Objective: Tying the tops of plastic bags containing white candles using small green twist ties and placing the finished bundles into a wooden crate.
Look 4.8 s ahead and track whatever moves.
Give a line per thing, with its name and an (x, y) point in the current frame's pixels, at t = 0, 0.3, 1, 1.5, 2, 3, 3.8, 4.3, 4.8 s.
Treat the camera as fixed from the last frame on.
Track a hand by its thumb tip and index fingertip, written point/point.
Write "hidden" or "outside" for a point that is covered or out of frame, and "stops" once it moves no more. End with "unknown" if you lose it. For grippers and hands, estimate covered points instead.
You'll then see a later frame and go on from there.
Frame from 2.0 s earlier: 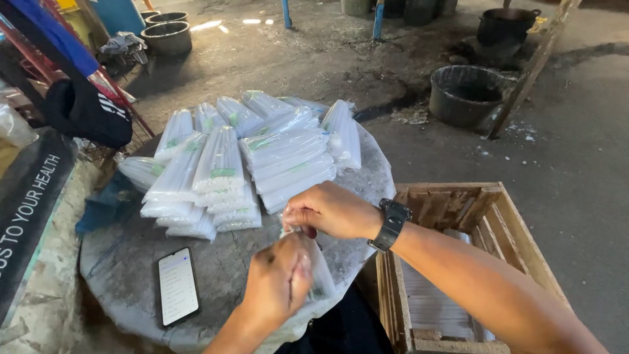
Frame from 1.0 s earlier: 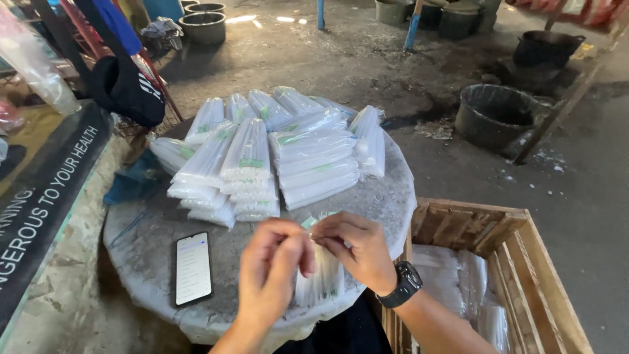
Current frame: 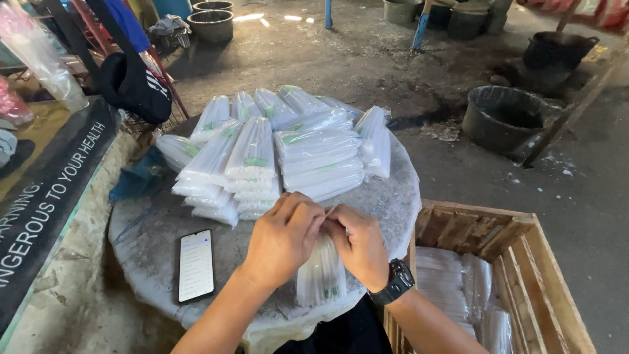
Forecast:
thin pale tie string: hidden hidden hidden hidden (333, 254) (309, 232) (307, 262) (306, 260) (308, 254)
left hand: (319, 213)/(316, 218) (322, 214)/(313, 200) (315, 205)/(318, 217) (317, 226)/(308, 234) (315, 232)/(312, 234) (290, 242)/(299, 246) (309, 229)/(313, 222) (312, 230)/(319, 230) (305, 225)/(303, 229)
right hand: (326, 219)/(323, 224) (329, 221)/(323, 221) (330, 219)/(336, 210) (341, 224)/(338, 219) (339, 280)/(355, 296) (328, 242)/(324, 244) (327, 248)/(323, 247) (325, 248)/(324, 245) (330, 244)/(326, 249)

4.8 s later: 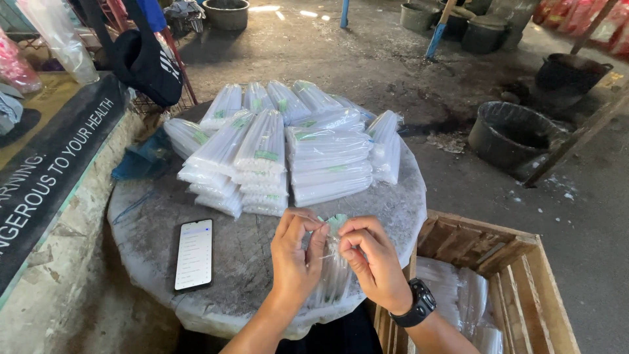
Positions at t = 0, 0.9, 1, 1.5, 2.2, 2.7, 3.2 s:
left hand: (322, 226)/(320, 230) (331, 226)/(331, 224) (333, 224)/(333, 222) (336, 225)/(335, 227) (327, 227)/(329, 229) (334, 218)/(328, 230) (336, 224)/(331, 233)
right hand: (349, 249)/(342, 253) (342, 226)/(335, 232) (342, 226)/(337, 233) (347, 230)/(350, 240) (355, 230)/(350, 238) (354, 228)/(350, 221) (351, 234)/(351, 234)

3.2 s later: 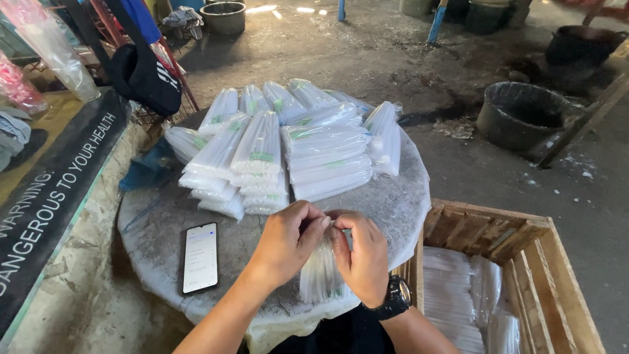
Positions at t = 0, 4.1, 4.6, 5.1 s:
clear bag of white candles: (319, 266) hidden hidden (253, 128)
clear bag of white candles: hidden (440, 264) (457, 236) (490, 193)
right hand: (337, 229)/(337, 229) (472, 266)/(472, 279) (488, 236)/(486, 241) (531, 165)/(540, 176)

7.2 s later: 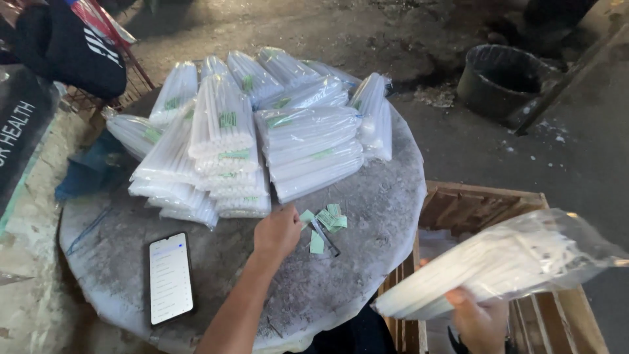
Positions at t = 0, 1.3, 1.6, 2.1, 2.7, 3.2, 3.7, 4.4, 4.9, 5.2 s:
clear bag of white candles: (496, 265) (333, 250) (315, 254) (324, 270) (330, 275) (332, 285) (325, 279) (329, 300) (323, 292) (321, 285)
small green paper label: hidden (274, 255) (258, 257) (326, 245) (319, 243) (338, 328) (329, 322) (335, 344) (335, 337) (331, 331)
left hand: (296, 221)/(296, 225) (260, 262)/(271, 250) (241, 265)/(251, 245) (299, 226)/(312, 239) (317, 254)/(304, 242) (328, 233)/(323, 229) (320, 260)/(311, 223) (345, 208)/(329, 219) (327, 193)/(324, 199) (308, 240)/(298, 220)
right hand: (445, 291)/(440, 263) (321, 258)/(360, 277) (304, 264)/(332, 279) (327, 283)/(318, 238) (331, 279)/(318, 244) (333, 264)/(323, 230) (332, 262)/(344, 273) (330, 257)/(317, 238) (311, 233)/(310, 226) (321, 217)/(316, 225)

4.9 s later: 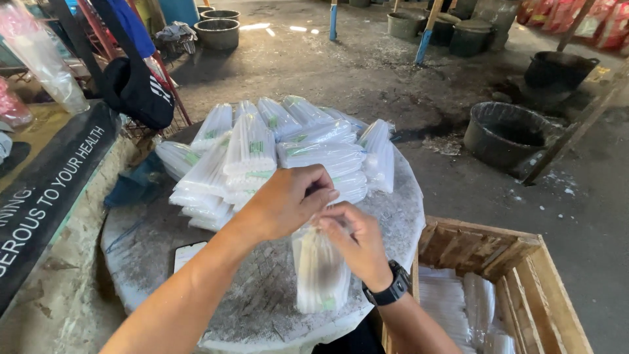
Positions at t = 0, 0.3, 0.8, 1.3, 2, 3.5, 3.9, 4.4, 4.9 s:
clear bag of white candles: (321, 267) (320, 265) (313, 264) (308, 267) (313, 268) (312, 275) (316, 276) (314, 278) (310, 278)
left hand: (329, 191)/(326, 198) (312, 231)/(306, 216) (290, 225)/(296, 217) (319, 236)/(301, 232) (343, 242)/(323, 226) (327, 242)/(332, 228) (319, 250)/(322, 213) (327, 257)/(322, 233) (318, 229)/(321, 230)
right hand: (315, 221)/(315, 218) (323, 208)/(319, 216) (317, 213)/(312, 222) (300, 221)/(298, 214) (325, 222)/(329, 222) (295, 259)/(287, 244) (301, 260)/(298, 250) (296, 256)/(299, 254) (324, 250)/(320, 233)

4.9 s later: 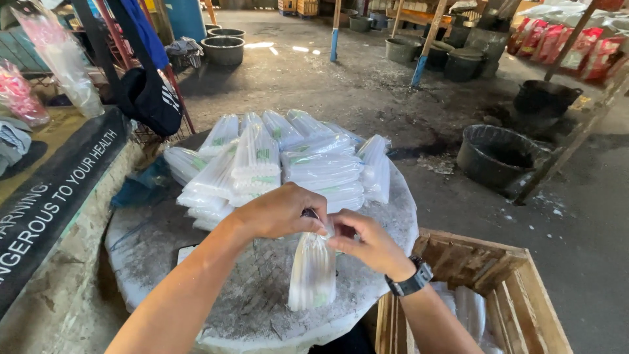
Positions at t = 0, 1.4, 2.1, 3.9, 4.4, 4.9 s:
clear bag of white candles: (313, 269) (309, 274) (306, 269) hidden hidden (321, 286)
left hand: (322, 224)/(325, 226) (319, 219)/(319, 219) (317, 225)/(311, 214) (126, 214)/(128, 220) (121, 215)/(125, 224) (101, 165)/(105, 168)
right hand: (327, 244)/(323, 229) (308, 238)/(315, 240) (317, 228)/(313, 241) unknown

